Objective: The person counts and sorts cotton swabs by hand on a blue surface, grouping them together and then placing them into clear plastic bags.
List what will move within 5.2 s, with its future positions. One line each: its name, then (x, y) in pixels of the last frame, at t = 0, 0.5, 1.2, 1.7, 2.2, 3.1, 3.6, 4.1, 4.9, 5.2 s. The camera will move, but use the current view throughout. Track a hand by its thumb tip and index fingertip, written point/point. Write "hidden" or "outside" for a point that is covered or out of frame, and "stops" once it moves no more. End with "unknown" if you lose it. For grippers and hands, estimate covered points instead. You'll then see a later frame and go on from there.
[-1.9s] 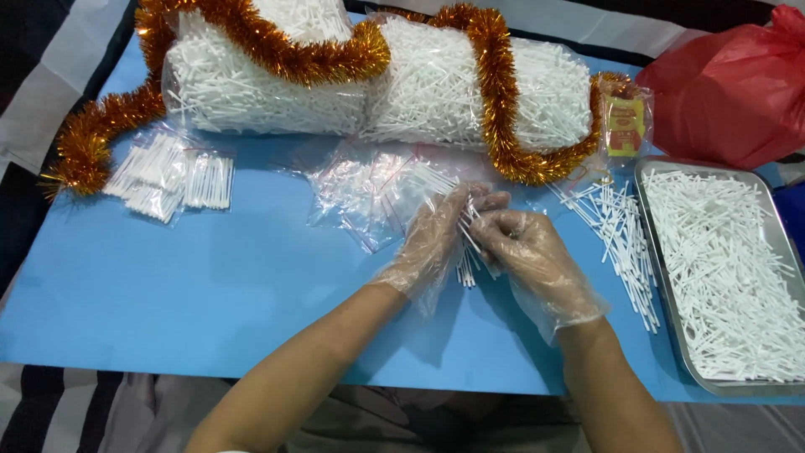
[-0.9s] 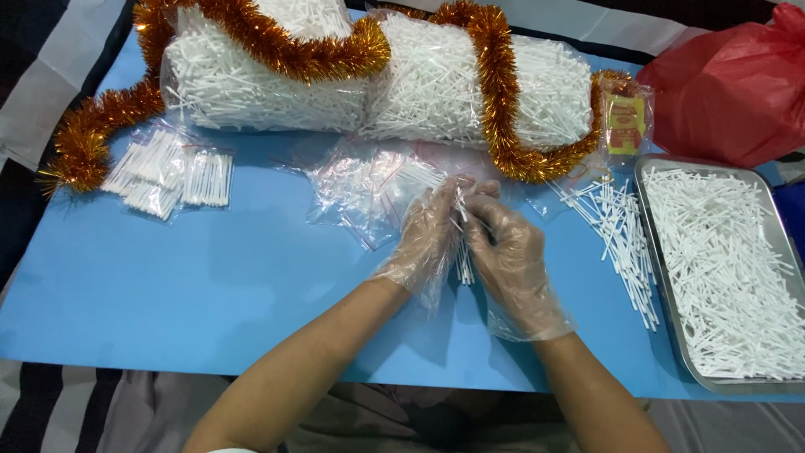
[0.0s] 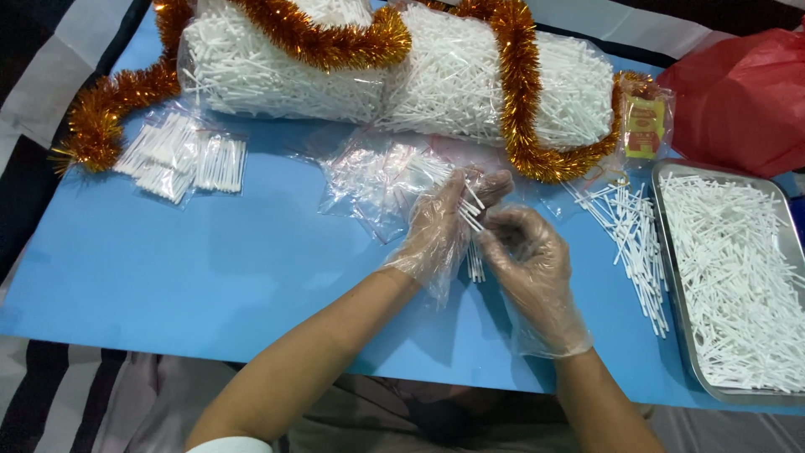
small clear zip bag of cotton swabs: (439, 177) (441, 176) (450, 178) (451, 177) (452, 178) (433, 160) (431, 158) (435, 159) stops
small bunch of white cotton swabs: (475, 260) (475, 260) (475, 260) (475, 260) (475, 260) (475, 260) (475, 260) (475, 260) (482, 247) (490, 244)
left hand: (487, 161)/(497, 177) (494, 157)/(512, 164) (498, 144)/(507, 163) (503, 158)/(488, 171) (479, 170)/(504, 175) (452, 151)/(482, 147) (452, 154)/(483, 147) (453, 157)/(486, 148) stops
right hand: (475, 230)/(485, 218) (472, 231)/(484, 224) (481, 205)/(489, 209) (491, 216)/(496, 215) (484, 211)/(488, 207) (478, 269)/(512, 254) (485, 240)/(487, 235) (504, 259)/(512, 260) (479, 259)/(501, 262) (490, 252)/(495, 265)

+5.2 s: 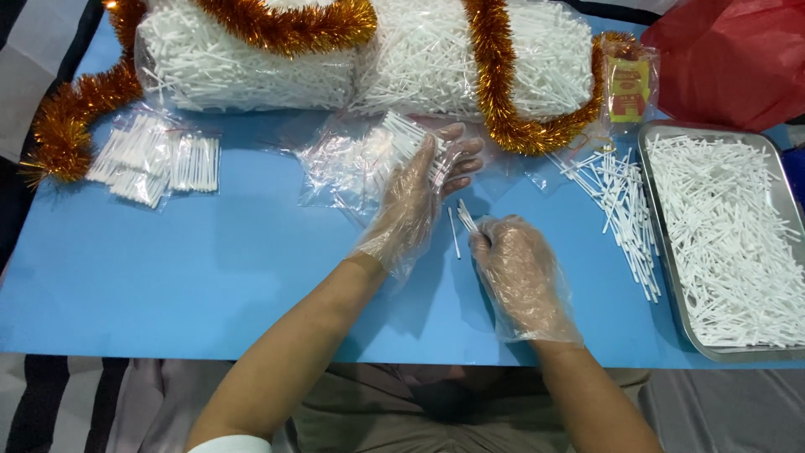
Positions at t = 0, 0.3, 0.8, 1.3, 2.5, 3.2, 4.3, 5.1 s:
small clear zip bag of cotton swabs: (411, 140) (413, 138) (413, 140) (426, 149) (429, 161) (436, 160) (422, 151) (420, 154)
small bunch of white cotton swabs: (469, 223) (471, 221) (473, 234) (473, 234) (473, 234) (473, 234) (466, 222) (477, 192)
left hand: (431, 137)/(461, 128) (429, 133)/(463, 128) (424, 134)/(465, 134) (450, 139)/(480, 148) (442, 133)/(476, 145) (476, 144)/(468, 159) (450, 131)/(450, 147) (440, 132)/(450, 154)
right hand: (474, 231)/(480, 243) (478, 232)/(485, 246) (486, 217)/(483, 227) (467, 212)/(465, 228) (466, 212)/(473, 199) (455, 196)/(457, 185) (481, 230)/(494, 251) (492, 210)/(481, 221)

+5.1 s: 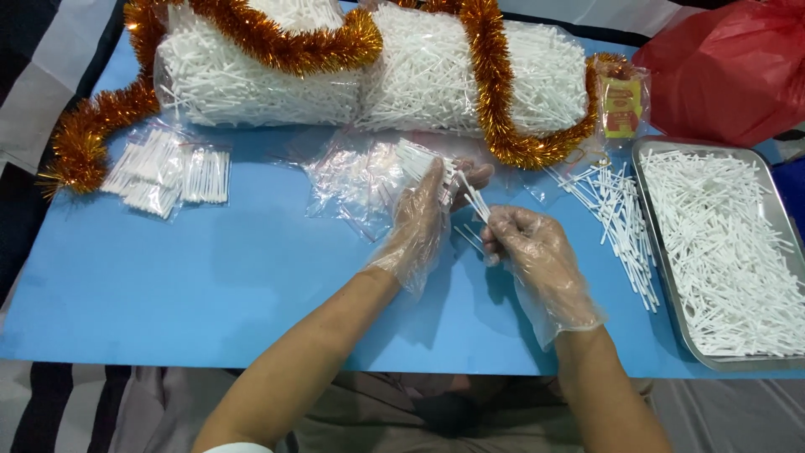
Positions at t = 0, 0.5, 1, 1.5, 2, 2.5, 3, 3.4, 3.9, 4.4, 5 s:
small clear zip bag of cotton swabs: (423, 165) (419, 163) (431, 164) (433, 166) (444, 165) (438, 169) (433, 166) (440, 165) (429, 164) (436, 166) (436, 172)
left hand: (442, 145)/(451, 166) (449, 141)/(433, 164) (471, 139)/(466, 159) (458, 159)/(489, 169) (481, 152)/(511, 161) (475, 163)/(455, 180) (468, 153)/(464, 169) (474, 151)/(481, 163) (443, 151)/(479, 156) (460, 154)/(488, 161) (464, 157)/(494, 162)
right hand: (491, 219)/(481, 230) (496, 225)/(485, 231) (501, 213)/(492, 225) (499, 209)/(486, 210) (485, 203)/(482, 210) (481, 201)/(475, 201) (477, 212)/(468, 211) (480, 202)/(474, 202) (478, 199)/(474, 201) (475, 199)/(471, 190) (477, 192)/(474, 188)

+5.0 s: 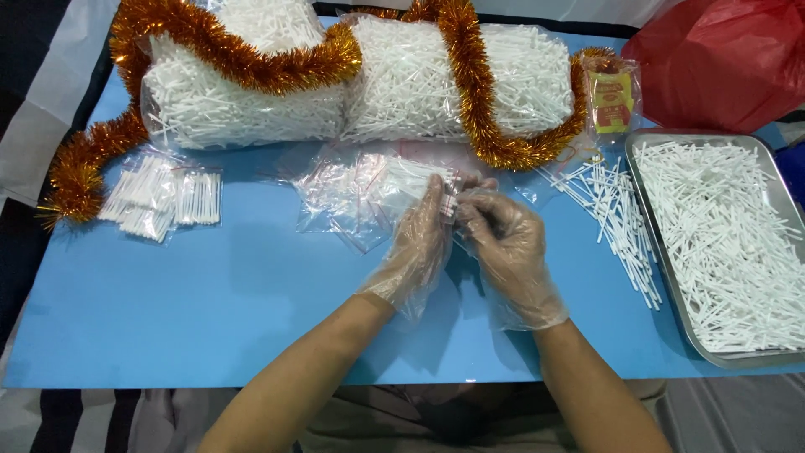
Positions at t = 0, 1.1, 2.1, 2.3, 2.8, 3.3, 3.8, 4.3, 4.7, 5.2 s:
small clear zip bag of cotton swabs: (418, 184) (394, 171) (417, 178) (414, 178) (418, 177) (427, 176) (421, 179) (425, 193) (428, 199) (478, 186)
pair of white cotton swabs: (464, 249) (464, 249) (476, 218) (474, 216) (484, 202) (470, 213) (462, 199) hidden hidden hidden
left hand: (442, 168)/(476, 169) (413, 161)/(460, 152) (439, 170)/(489, 168) (437, 171)/(484, 168) (440, 175)/(489, 172) (449, 177)/(493, 177) (448, 156)/(472, 167) (456, 175)/(477, 173) (451, 190)/(465, 172) (475, 202)/(482, 198)
right hand: (459, 201)/(456, 198) (467, 272)/(483, 250) (486, 233)/(481, 244) (486, 231)/(482, 241) (506, 220)/(495, 218) (485, 219)/(479, 214) (483, 198)/(474, 184) (472, 206)/(514, 150) (472, 194)/(460, 196) (518, 160)/(510, 134)

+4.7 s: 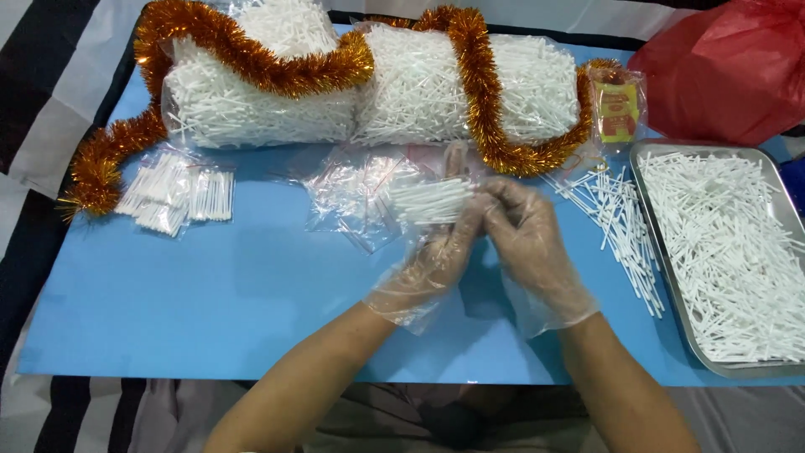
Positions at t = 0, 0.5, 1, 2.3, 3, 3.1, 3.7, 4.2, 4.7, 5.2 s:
small clear zip bag of cotton swabs: (431, 203) (480, 190) (481, 182) (482, 228) (476, 220) (475, 216) (479, 216) (480, 215) (472, 212) (480, 227)
left hand: (455, 194)/(468, 177) (477, 206)/(485, 202) (485, 190)/(485, 208) (494, 212)/(491, 222) (483, 217)/(485, 219) (491, 213)/(488, 211) (496, 204)/(492, 196) (488, 217)/(483, 206) (481, 204)/(473, 209) (483, 217)/(483, 220)
right hand: (475, 198)/(463, 200) (519, 166)/(512, 140) (511, 172)/(513, 156) (481, 226)/(472, 200) (495, 215)/(488, 200) (490, 215)/(479, 193) (487, 216)/(482, 175) (476, 219)/(478, 202) (481, 208)/(486, 182) (492, 212)/(483, 192)

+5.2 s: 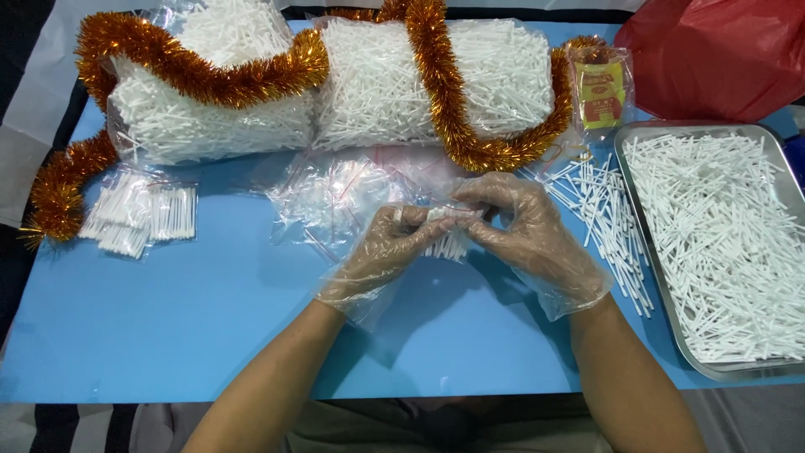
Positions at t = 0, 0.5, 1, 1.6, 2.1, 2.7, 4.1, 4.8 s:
small clear zip bag of cotton swabs: (447, 233) (448, 243) (445, 235) (449, 235) (451, 243) (445, 233) (332, 240) (152, 220)
left hand: (452, 221)/(453, 224) (456, 225)/(457, 228) (450, 213)/(453, 221) (445, 218)/(453, 222) (449, 223)/(454, 227) (445, 213)/(451, 221) (316, 244)/(316, 224) (133, 220)/(122, 207)
right hand: (455, 218)/(444, 197) (451, 226)/(439, 215) (465, 222)/(454, 208) (482, 225)/(470, 218) (475, 233)/(452, 216) (468, 217)/(464, 196) (340, 232)/(355, 230) (166, 232)/(188, 193)

